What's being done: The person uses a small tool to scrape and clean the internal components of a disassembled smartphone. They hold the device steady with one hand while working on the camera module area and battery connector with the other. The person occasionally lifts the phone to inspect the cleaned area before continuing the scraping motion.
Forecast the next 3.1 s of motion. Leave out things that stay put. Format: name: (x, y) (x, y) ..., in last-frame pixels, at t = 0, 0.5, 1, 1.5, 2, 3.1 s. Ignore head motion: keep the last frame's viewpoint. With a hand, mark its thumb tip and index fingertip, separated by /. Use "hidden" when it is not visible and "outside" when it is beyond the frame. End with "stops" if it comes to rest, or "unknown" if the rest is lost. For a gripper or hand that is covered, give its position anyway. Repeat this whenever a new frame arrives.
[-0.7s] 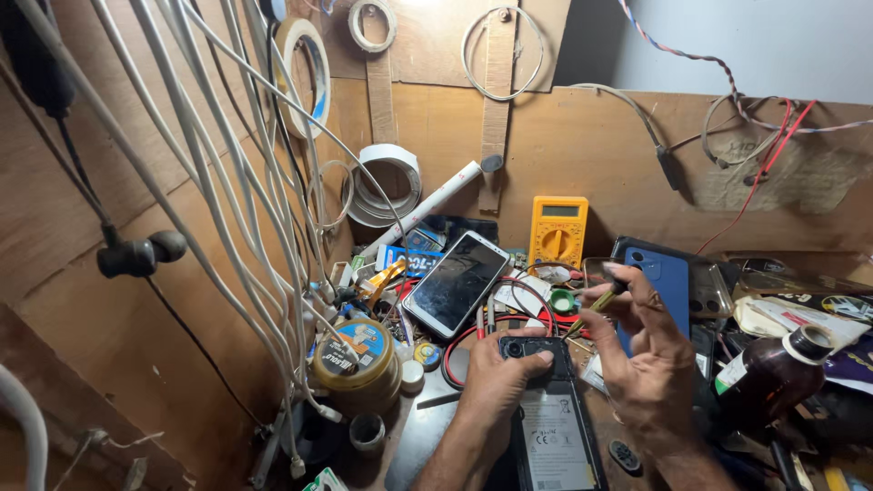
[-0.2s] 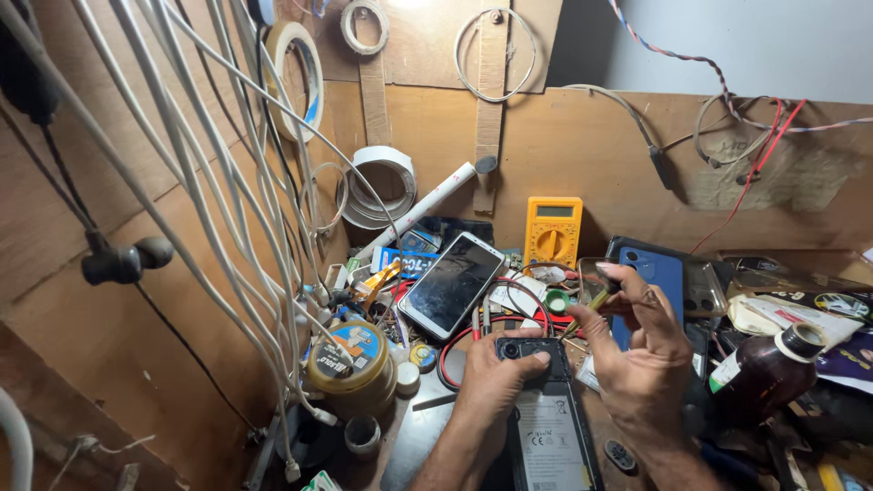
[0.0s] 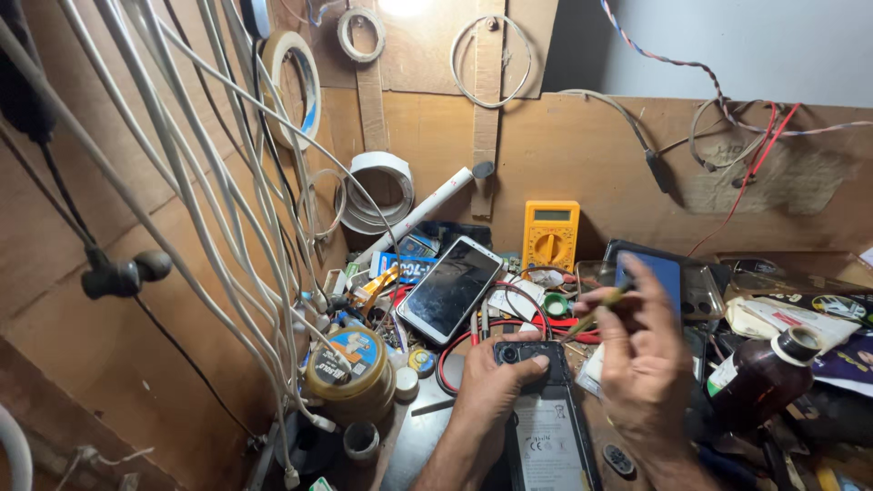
small yellow-handled screwdriver: (592, 316) (635, 316) (613, 336) stops
right hand: (606, 312)/(629, 262) (645, 308)/(673, 267) (582, 332)/(575, 331) (574, 336)/(571, 334) (573, 339)/(567, 337) (581, 336)/(570, 335)

